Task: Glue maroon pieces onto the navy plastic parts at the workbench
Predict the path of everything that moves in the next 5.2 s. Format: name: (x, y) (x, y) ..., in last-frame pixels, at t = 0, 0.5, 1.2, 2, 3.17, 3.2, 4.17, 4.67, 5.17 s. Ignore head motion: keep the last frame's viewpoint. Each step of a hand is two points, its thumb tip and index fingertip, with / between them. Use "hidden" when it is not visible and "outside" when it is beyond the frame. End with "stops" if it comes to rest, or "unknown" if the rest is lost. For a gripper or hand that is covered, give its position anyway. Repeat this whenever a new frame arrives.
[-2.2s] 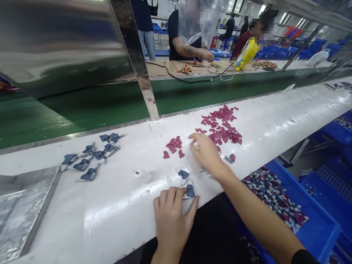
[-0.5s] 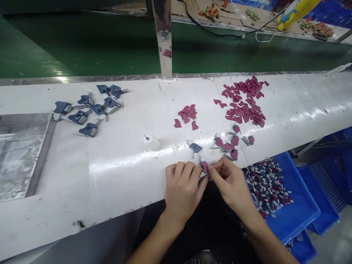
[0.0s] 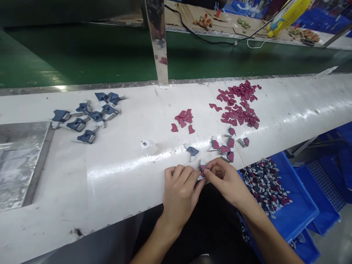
navy plastic part: (202, 171) (213, 189) (214, 192) (218, 194) (216, 160) stops
maroon piece: (203, 170) (213, 190) (214, 192) (218, 196) (217, 158) stops
navy plastic part: (192, 151) (192, 151) (192, 151) (192, 151) (195, 151) (194, 152) (179, 168) (171, 177) (196, 172)
maroon piece: hidden hidden hidden hidden (224, 120) (224, 121) (183, 163) (186, 187) (205, 172)
left hand: (203, 175)/(202, 177) (214, 198)/(211, 188) (211, 198)/(211, 189) (211, 195)/(212, 195) (200, 161)/(196, 147) (198, 160)/(195, 145) unknown
right hand: (202, 168)/(208, 172) (207, 183)/(208, 200) (209, 182)/(202, 201) (209, 186)/(215, 206) (224, 122)/(220, 120) (223, 122)/(219, 121) (191, 165)/(182, 171) (194, 193)/(184, 194) (208, 169)/(203, 165)

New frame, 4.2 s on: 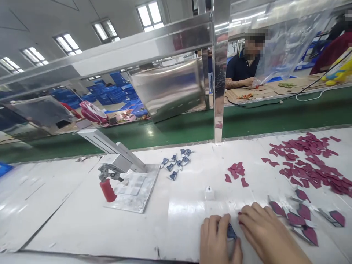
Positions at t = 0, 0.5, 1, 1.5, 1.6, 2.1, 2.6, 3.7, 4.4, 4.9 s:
navy plastic part: (237, 218) (228, 225) (257, 231) (260, 230) (259, 229) (259, 231) outside outside (277, 262) (272, 254)
maroon piece: (240, 214) (246, 247) (270, 235) (264, 230) (261, 229) (260, 228) outside outside outside (271, 256)
right hand: (249, 219)/(240, 224) (258, 261)/(245, 256) (271, 230)/(265, 224) (260, 228)/(258, 223) (259, 226)/(259, 224) (258, 227)/(268, 236) (269, 252)/outside (278, 257)/outside (276, 251)/outside (270, 248)/outside

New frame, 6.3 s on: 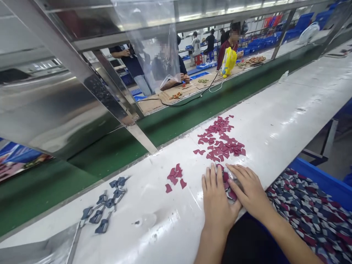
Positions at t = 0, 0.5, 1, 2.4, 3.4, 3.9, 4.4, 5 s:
clear glue bottle: (147, 220) (147, 220) (147, 220) (160, 231) (222, 191) (220, 200) (221, 208) (216, 218)
bunch of assembled navy and maroon parts: (228, 183) (242, 183) (314, 200) hidden hidden hidden hidden hidden
left hand: (235, 194)/(222, 167) (247, 202)/(239, 174) (325, 235)/(309, 195) (137, 188)/(120, 181) (221, 231)/(211, 202) (204, 236)/(202, 232) (215, 232)/(205, 238) (216, 230)/(206, 237)
right hand: (230, 180)/(224, 167) (243, 182)/(238, 171) (312, 196)/(305, 182) (151, 241)/(152, 236) (213, 192)/(219, 186) (213, 202)/(215, 189) (218, 206)/(227, 209) (213, 215)/(222, 217)

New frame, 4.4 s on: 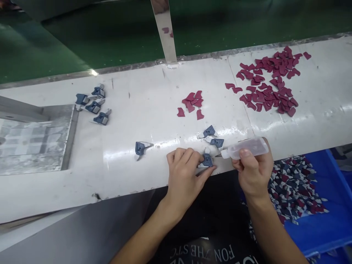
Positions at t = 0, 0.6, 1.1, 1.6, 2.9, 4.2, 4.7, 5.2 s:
clear glue bottle: (246, 149) (236, 155) (243, 153) (236, 149) (267, 148) (237, 158) (245, 159) (240, 155)
navy plastic part: (206, 160) (208, 159) (209, 159) (208, 159) (194, 135) (187, 141) stops
navy plastic part: (217, 142) (217, 142) (217, 142) (217, 142) (217, 142) (209, 163) stops
left hand: (213, 164)/(203, 165) (216, 163)/(204, 164) (215, 162)/(205, 165) (212, 162)/(204, 165) (208, 146)/(209, 135) (214, 166)/(206, 166) stops
right hand: (239, 146)/(242, 153) (228, 151)/(234, 157) (233, 150)/(242, 156) (226, 148)/(236, 151) (265, 146)/(257, 147) (227, 158)/(232, 158) (232, 157)/(242, 160) (228, 152)/(237, 155)

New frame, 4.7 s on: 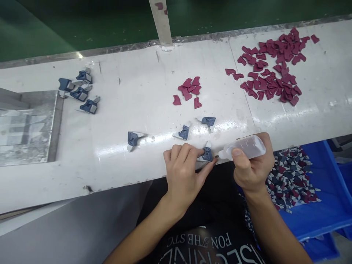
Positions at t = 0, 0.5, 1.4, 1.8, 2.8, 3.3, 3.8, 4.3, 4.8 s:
clear glue bottle: (244, 149) (239, 144) (266, 142) (278, 141) (248, 146) (251, 149) (255, 143) (250, 143) (269, 137)
navy plastic part: (207, 154) (206, 153) (195, 140) stops
navy plastic part: (208, 121) (208, 121) (208, 121) (212, 124) (215, 153) stops
left hand: (212, 157)/(203, 156) (212, 156)/(203, 156) (200, 145)/(194, 137) (211, 129)/(209, 123) (218, 157)/(212, 153) stops
right hand: (231, 147)/(241, 150) (226, 142)/(236, 145) (260, 140)/(255, 142) (279, 137)/(262, 140) (238, 144)/(241, 147) (239, 145)/(244, 150) (243, 138)/(252, 143) (240, 140)/(246, 145) (255, 132)/(262, 132)

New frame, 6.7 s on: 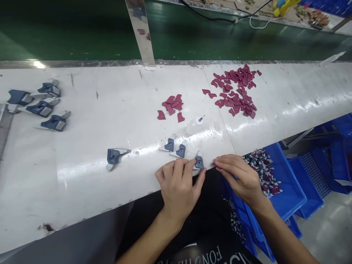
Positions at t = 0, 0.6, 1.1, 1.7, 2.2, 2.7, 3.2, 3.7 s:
navy plastic part: (199, 163) (199, 162) (198, 162) (200, 162) (212, 175) (212, 175) (210, 173) (204, 164)
maroon piece: (216, 161) (203, 163) (199, 161) (201, 162) (212, 176) (213, 179) (211, 173) (205, 163)
left hand: (201, 165)/(195, 162) (201, 166)/(195, 162) (201, 166)/(196, 163) (200, 167)/(198, 162) (209, 181)/(211, 173) (209, 182)/(210, 174) (208, 184)/(205, 174) (202, 173)/(199, 165)
right hand: (219, 168)/(212, 164) (199, 162)/(202, 159) (197, 162)/(204, 163) (197, 162)/(208, 166) (205, 172)/(215, 188) (209, 167)/(216, 186) (203, 176)/(209, 186) (200, 168)/(205, 178)

